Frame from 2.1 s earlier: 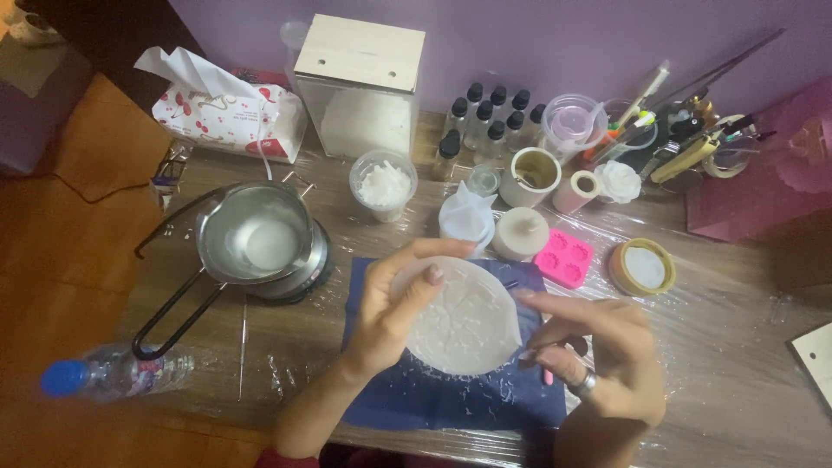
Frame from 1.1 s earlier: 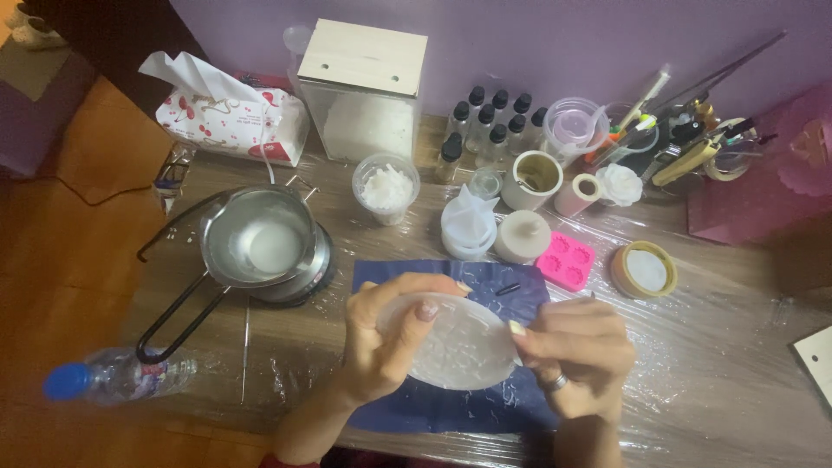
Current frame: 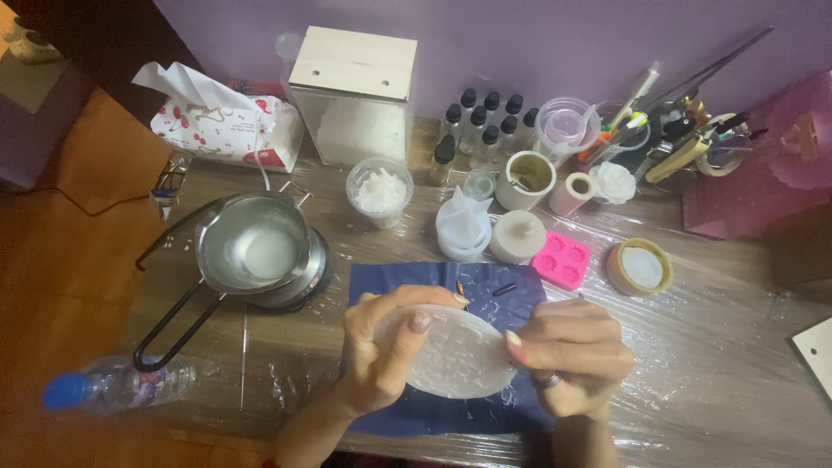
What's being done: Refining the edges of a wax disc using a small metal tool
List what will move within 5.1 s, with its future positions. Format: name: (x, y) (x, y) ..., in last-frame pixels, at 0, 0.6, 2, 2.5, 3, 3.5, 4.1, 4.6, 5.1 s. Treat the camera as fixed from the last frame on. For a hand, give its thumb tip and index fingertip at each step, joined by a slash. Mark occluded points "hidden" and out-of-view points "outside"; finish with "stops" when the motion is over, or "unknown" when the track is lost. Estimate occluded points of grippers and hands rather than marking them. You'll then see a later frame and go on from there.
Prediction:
white wax disc: (449, 351) (444, 345) (455, 328) (491, 289) (480, 303) (470, 301) (477, 264) (466, 288) (460, 295)
left hand: (423, 317)/(457, 310) (428, 303)/(463, 301) (418, 302)/(449, 273) (447, 270)/(449, 309) (420, 272)/(421, 322) (428, 277)/(484, 283) (414, 254)/(478, 226) (414, 283)/(475, 248) (406, 282)/(498, 246)
right hand: (532, 352)/(506, 353) (519, 341)/(495, 323) (495, 324)/(495, 327) (545, 275)/(535, 297) (538, 298)/(530, 316) (528, 285)/(520, 322) (581, 283)/(557, 255) (589, 295)/(562, 260) (538, 306)/(536, 303)

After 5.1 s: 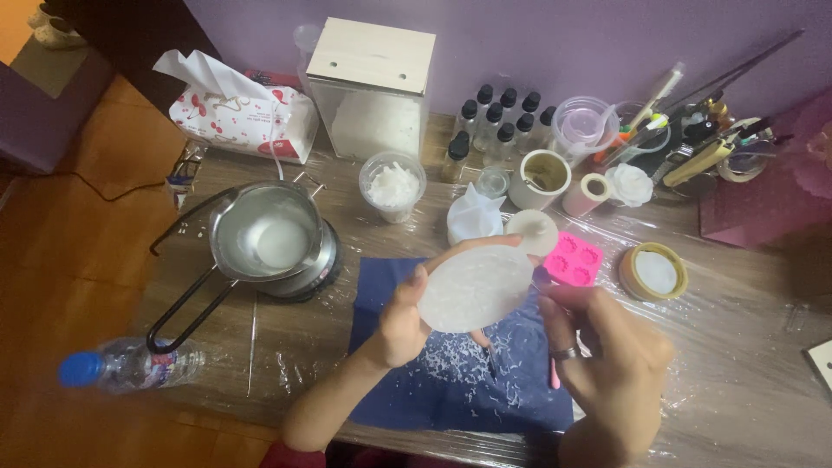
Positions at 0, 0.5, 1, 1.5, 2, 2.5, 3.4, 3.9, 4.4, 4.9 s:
white wax disc: (474, 289) (481, 310) (490, 318) (498, 326) (498, 332) (506, 333) (507, 339) (503, 339) (510, 338) (491, 318)
thin metal carving tool: hidden (570, 326) (592, 345) (604, 354) (607, 357) (616, 356) (624, 356) stops
left hand: (422, 272)/(514, 241) (445, 315)/(523, 272) (451, 316)/(535, 270) (467, 324)/(545, 285) (464, 326)/(549, 295) (475, 339)/(548, 305) (494, 342)/(550, 308) (493, 343)/(552, 309) (500, 343)/(553, 311) (451, 298)/(530, 293)
right hand: (551, 303)/(550, 301) (549, 305)/(549, 310) (555, 310)/(554, 311) (558, 313)/(561, 320) (556, 318)/(566, 327) (556, 319)/(567, 335) (555, 311)/(567, 341) (552, 317)/(566, 344) (565, 317)/(576, 360) (665, 371)/(649, 360)

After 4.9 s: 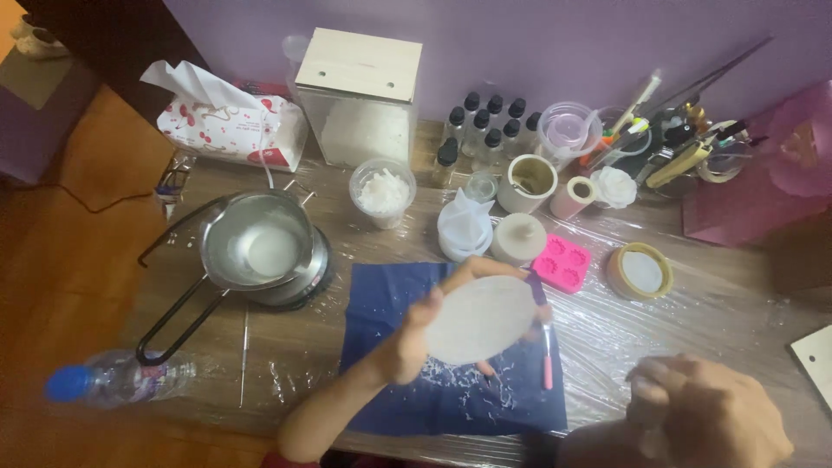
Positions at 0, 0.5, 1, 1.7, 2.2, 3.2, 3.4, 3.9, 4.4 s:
white wax disc: (481, 319) (479, 317) (488, 329) (488, 345) (485, 341) (478, 336) stops
thin metal carving tool: (610, 350) (612, 349) (600, 351) (600, 364) (604, 363) (610, 359) stops
left hand: (441, 300)/(518, 293) (437, 312)/(512, 279) (444, 335)/(527, 289) (445, 342)/(537, 313) (448, 342)/(535, 304) (462, 324)/(536, 300) (462, 322)/(537, 300) (464, 318)/(537, 300) (467, 318)/(539, 304)
right hand: (651, 366)/(636, 356) (567, 307)/(553, 314) (568, 313)/(551, 328) (550, 321)/(544, 333) (548, 318)/(548, 342) (543, 317)/(536, 323) stops

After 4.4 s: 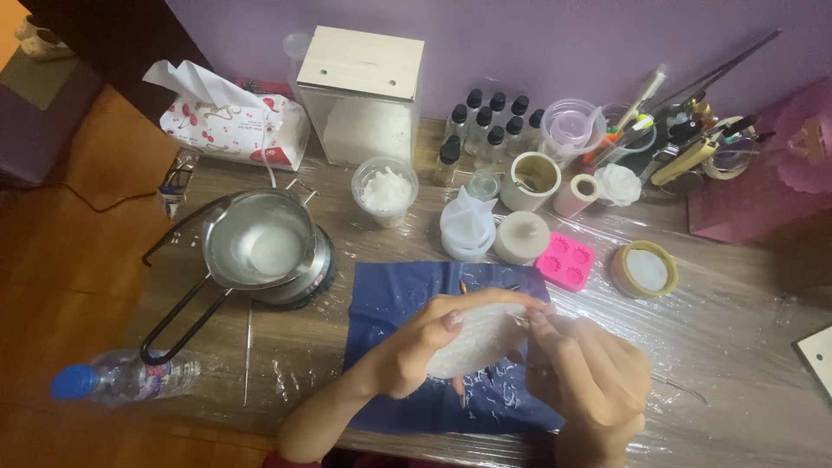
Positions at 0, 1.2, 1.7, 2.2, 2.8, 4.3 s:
white wax disc: (476, 338) (463, 299) (466, 287) (477, 304) (488, 323) (459, 314)
thin metal carving tool: (611, 363) (603, 340) (689, 297) (558, 343) (575, 353) (560, 377)
left hand: (465, 318)/(538, 303) (410, 275)/(490, 256) (434, 283)/(486, 237) (477, 321)/(499, 279) (470, 329)/(515, 290) (458, 333)/(498, 274)
right hand: (543, 321)/(535, 320) (584, 321)/(598, 307) (650, 309)/(646, 281) (504, 326)/(526, 266) (544, 299)/(533, 285) (553, 337)/(536, 370)

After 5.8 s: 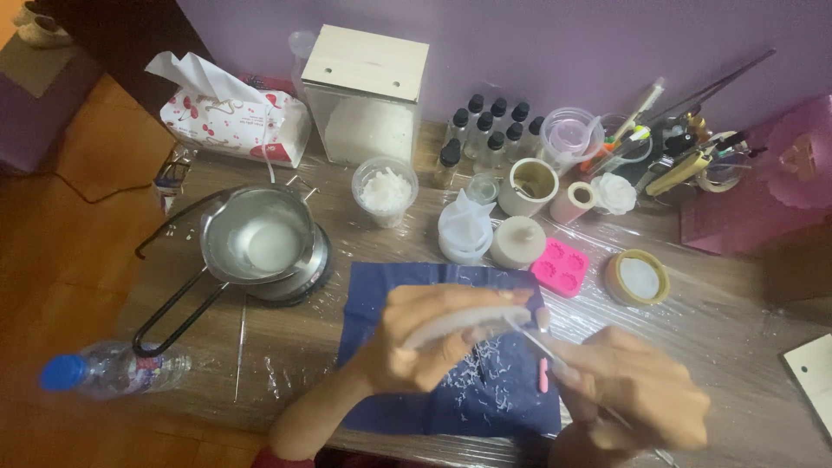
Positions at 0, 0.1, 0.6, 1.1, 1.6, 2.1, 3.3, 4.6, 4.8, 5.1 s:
white wax disc: (465, 324) (470, 309) (454, 259) (437, 271) (422, 265) (396, 275) (376, 290) (389, 295) (392, 296) (409, 288)
thin metal carving tool: (588, 390) (598, 385) (650, 355) (595, 344) (512, 381) (473, 379) (441, 392) (440, 396) (442, 396) (443, 385)
left hand: (476, 330)/(510, 296) (477, 311)/(504, 280) (440, 276)/(454, 223) (369, 253)/(453, 208) (355, 260)/(433, 211) (321, 282)/(399, 212) (343, 320)/(396, 260) (352, 329)/(405, 269) (354, 330)/(408, 272) (353, 291)/(419, 243)
right hand: (559, 362)/(554, 364) (565, 350)/(562, 346) (614, 350)/(617, 315) (596, 346)/(605, 325) (479, 359)/(473, 343) (449, 367)/(435, 344) (433, 377)/(415, 348) (428, 376)/(416, 349) (428, 376)/(419, 348) (423, 371)/(418, 347)

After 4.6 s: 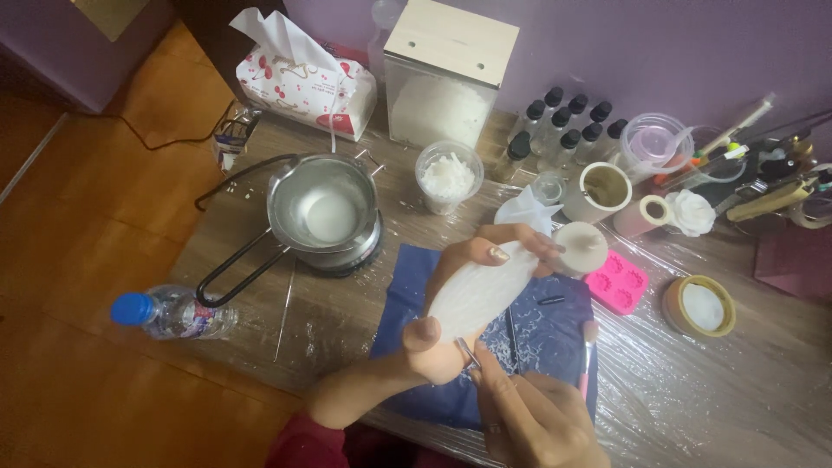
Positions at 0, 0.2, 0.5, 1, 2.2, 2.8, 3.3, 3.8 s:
white wax disc: (481, 291) (484, 294) (495, 287) (490, 283) (500, 302) (504, 296) (506, 303) (500, 298)
left hand: (437, 320)/(501, 267) (440, 322)/(504, 271) (435, 281)/(511, 240) (457, 283)/(551, 241) (483, 271)/(573, 259) (482, 269)/(550, 265) (477, 280)/(551, 269) (473, 273)/(558, 264)

